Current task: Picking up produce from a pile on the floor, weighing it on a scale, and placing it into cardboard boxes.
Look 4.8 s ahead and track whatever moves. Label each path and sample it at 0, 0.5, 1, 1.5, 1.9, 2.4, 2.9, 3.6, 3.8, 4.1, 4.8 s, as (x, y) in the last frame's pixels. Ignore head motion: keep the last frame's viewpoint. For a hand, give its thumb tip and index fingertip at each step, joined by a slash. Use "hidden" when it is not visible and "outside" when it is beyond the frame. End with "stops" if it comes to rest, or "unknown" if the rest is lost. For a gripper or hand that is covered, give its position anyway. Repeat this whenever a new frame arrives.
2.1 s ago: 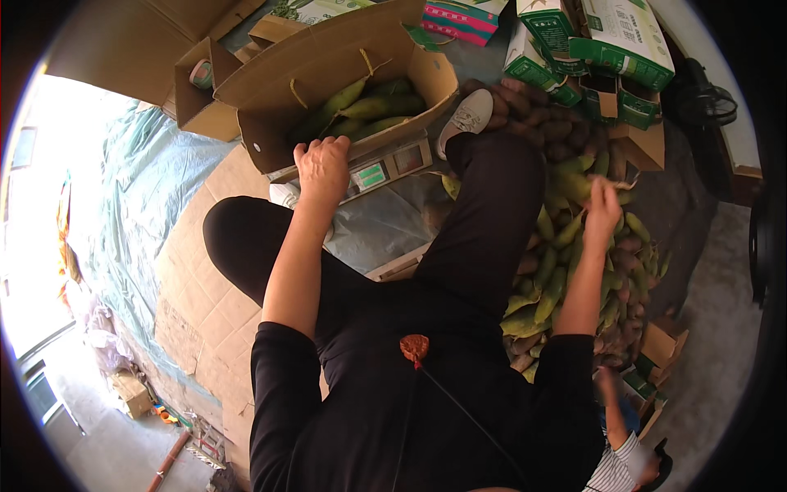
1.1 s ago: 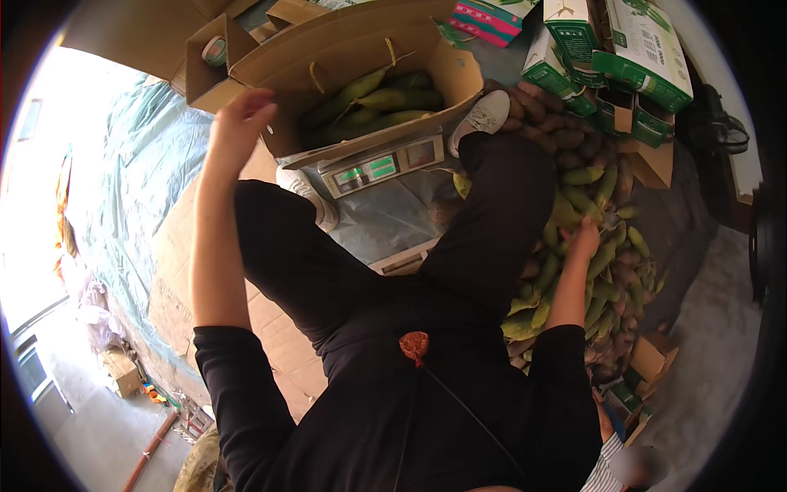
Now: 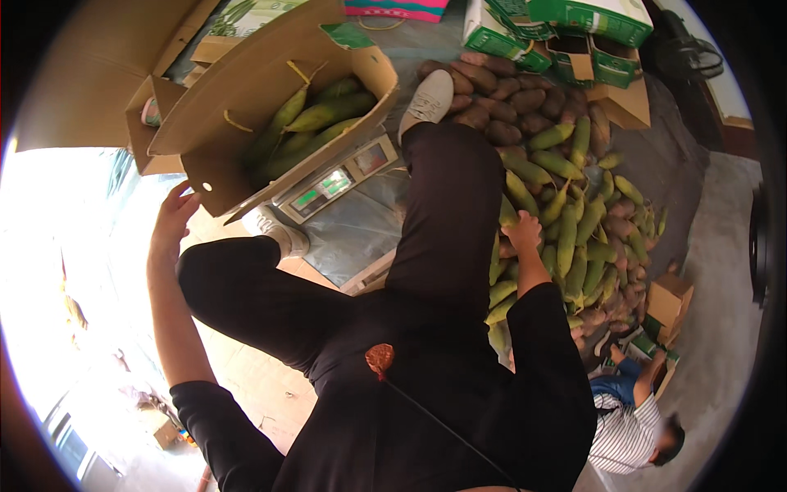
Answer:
cardboard gift box with rope handles: (285, 117) (285, 117) (285, 117) (276, 114) (278, 110) (169, 176) (185, 352) (285, 385) stops
green radish: (507, 213) (521, 190) (321, 87) (321, 113) (321, 113) (321, 113) hidden hidden hidden hidden hidden
left hand: (200, 192)/(192, 181) (209, 185)/(201, 179) (203, 183)/(198, 174) (207, 186)/(196, 172) (207, 176)/(192, 169) (131, 236)/(138, 230) (183, 367)/(186, 361) (164, 325)/(162, 318) (157, 307)/(153, 300) (143, 301)/(135, 294) (235, 171)/(235, 149)
right hand: (505, 232)/(522, 209) (504, 211)/(523, 191) (380, 107)/(364, 55) (368, 33)/(376, 35) (357, 23)/(359, 36) (192, 37)/(225, 36) (164, 287)/(185, 248) (178, 344)/(176, 334) (161, 261)/(156, 255) (360, 37)/(351, 29) (553, 41)/(543, 42)

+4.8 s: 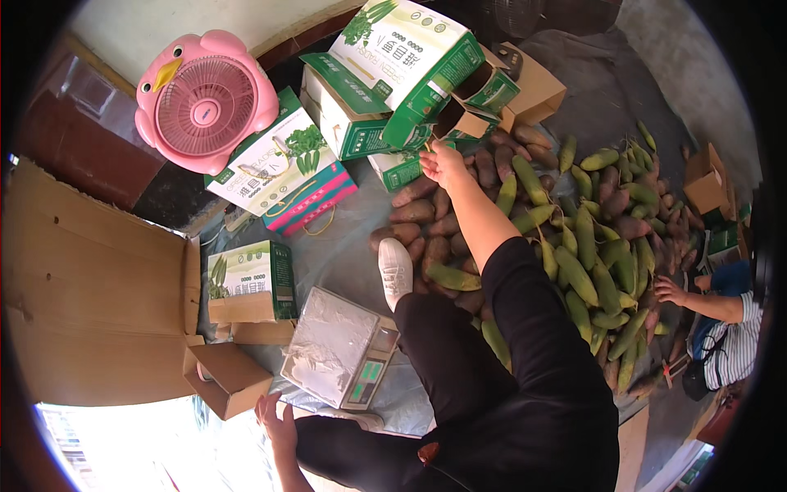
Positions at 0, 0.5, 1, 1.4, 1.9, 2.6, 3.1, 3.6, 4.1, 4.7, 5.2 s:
green and white cardboard gift box: (403, 64) (404, 64) (414, 73) (355, 203) (317, 333) (297, 376) (300, 365) (296, 355) stops
green radish: hidden hidden hidden hidden hidden hidden (601, 309) (603, 291) (603, 280) (568, 309) (336, 350)
left hand: (289, 409)/(280, 396) (285, 412)/(276, 399) (284, 414)/(274, 403) (281, 426)/(270, 416) (276, 440)/(265, 431) (325, 411)/(304, 391) (348, 391)/(338, 379) (309, 407)/(310, 397) (307, 414)/(307, 400) (317, 403)/(315, 390) (316, 403)/(312, 390)
right hand: (431, 139)/(428, 145) (426, 108)/(418, 115) (438, 138)/(435, 127) (458, 173)/(467, 107) (306, 331)/(276, 329) (336, 449)/(319, 441) (369, 480)/(365, 470) (566, 261)/(572, 245) (601, 306)/(620, 292) (571, 317)/(571, 308) (386, 333)/(370, 301)

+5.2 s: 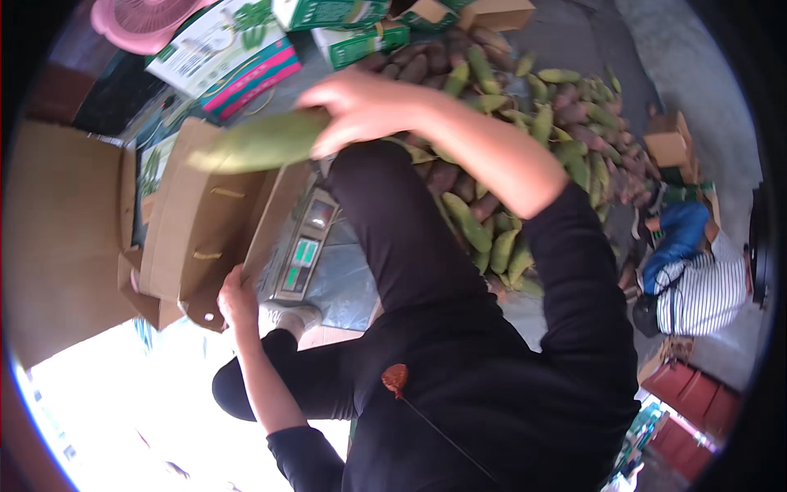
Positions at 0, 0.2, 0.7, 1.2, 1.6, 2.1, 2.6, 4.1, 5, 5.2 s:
green radish: (261, 141) (230, 212) hidden hidden hidden hidden hidden hidden hidden hidden
green radish: (575, 152) (575, 152) (575, 152) (575, 152) (564, 151) (548, 158) (495, 142) (265, 195) stops
right hand: (323, 154)/(307, 124) (261, 214)/(251, 192) (282, 152)/(267, 141) (565, 145)/(579, 127) (560, 160)/(575, 143) (549, 159)/(564, 149) (514, 138)/(518, 133) (438, 84)/(438, 78) (531, 148)/(550, 153) (531, 147)/(545, 149)

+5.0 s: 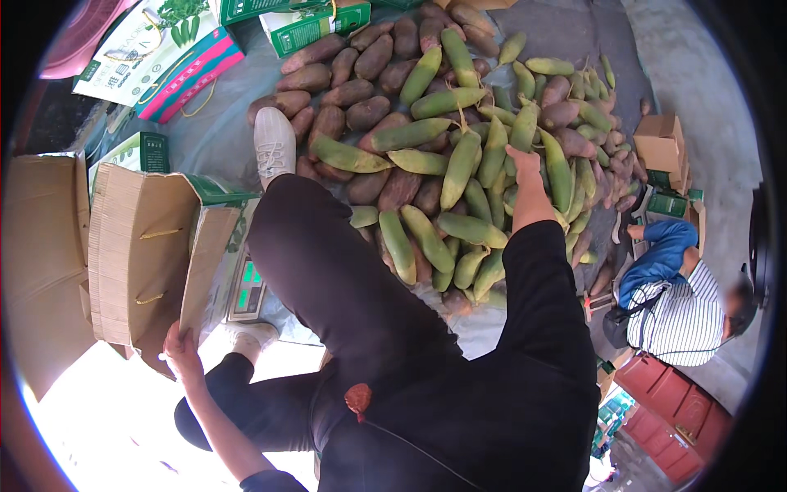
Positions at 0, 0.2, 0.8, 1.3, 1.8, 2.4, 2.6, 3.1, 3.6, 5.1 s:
green radish: (524, 129) (515, 129) (481, 150) (241, 145) (174, 297) (190, 258) hidden hidden hidden hidden
green radish: hidden hidden (545, 217) (545, 217) (545, 217) (545, 217) (545, 217) (542, 218) (497, 202) hidden
right hand: (507, 149)/(528, 153) (508, 149)/(523, 150) (477, 176)/(480, 166) (314, 183)/(273, 123) (173, 302)/(152, 281) (488, 165)/(491, 156) (515, 207)/(521, 189) (512, 211)/(513, 196) (505, 201)/(513, 180) (262, 214)/(250, 185)

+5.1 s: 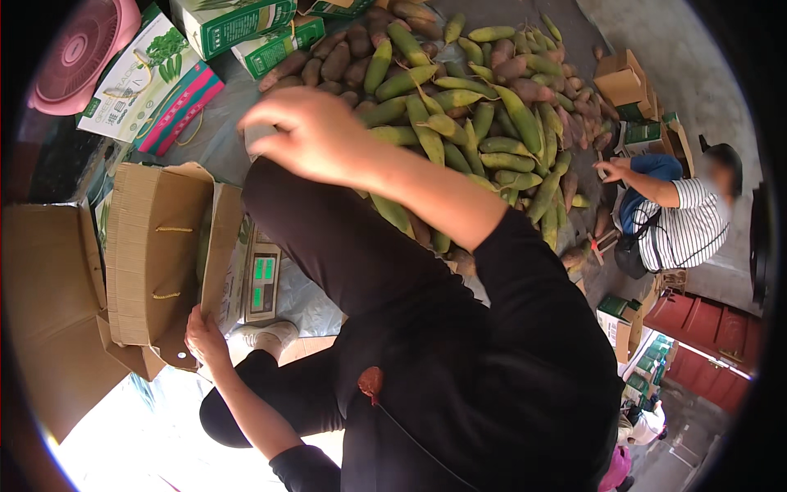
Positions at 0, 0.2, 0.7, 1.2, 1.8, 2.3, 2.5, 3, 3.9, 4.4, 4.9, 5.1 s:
green radish: (453, 182) (453, 182) (441, 187) (442, 185) (278, 108) (189, 281) stops
green radish with long root: (446, 127) (446, 127) (446, 127) (446, 127) (446, 127) (446, 127) (446, 127) (446, 127) (440, 121) (450, 126) (388, 73) (259, 71)
left hand: (208, 317)/(202, 307) (206, 318)/(200, 307) (208, 318)/(202, 307) (209, 319)/(202, 308) (212, 317)/(207, 306) (210, 319)/(202, 307) (206, 319)/(198, 307) (207, 319)/(196, 302) (203, 319)/(177, 301) (213, 330)/(210, 319) (208, 325)/(200, 312) (213, 324)/(192, 309)
right hand: (262, 150)/(252, 129) (416, 128)/(410, 115) (475, 199)/(475, 177) (466, 203)/(465, 190) (319, 118)/(281, 84) (198, 186)/(179, 159) (345, 116)/(341, 103) (434, 179)/(432, 170) (448, 130)/(439, 104) (453, 139)/(445, 117) (403, 69)/(406, 41) (286, 58)/(275, 19)

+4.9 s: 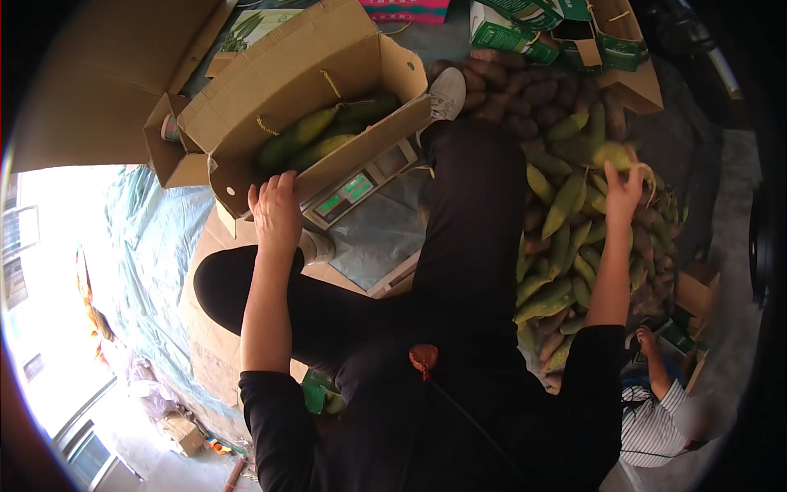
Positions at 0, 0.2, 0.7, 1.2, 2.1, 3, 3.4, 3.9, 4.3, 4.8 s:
green radish with long root: (596, 153) (574, 80) (331, 128) stops
green radish: (562, 205) (562, 205) (562, 205) (562, 205) (558, 202) (570, 161) (535, 52) (326, 72) (322, 99) (364, 104)
left hand: (287, 193)/(291, 175) (294, 196)/(288, 166) (288, 197)/(272, 167) (284, 188)/(271, 165) (280, 183)/(269, 167) (283, 180)/(270, 166) (287, 184)/(276, 173) (283, 185)/(274, 174) (258, 180)/(257, 175) (256, 182)/(255, 175)
right hand: (609, 161)/(625, 146) (600, 99)/(614, 69) (401, 55)/(404, 6) (582, 239)/(584, 238) (537, 217)/(552, 225) (562, 179)/(568, 173) (539, 104)/(546, 74) (383, 97)/(372, 52) (313, 119)/(315, 128) (454, 91)/(438, 85)

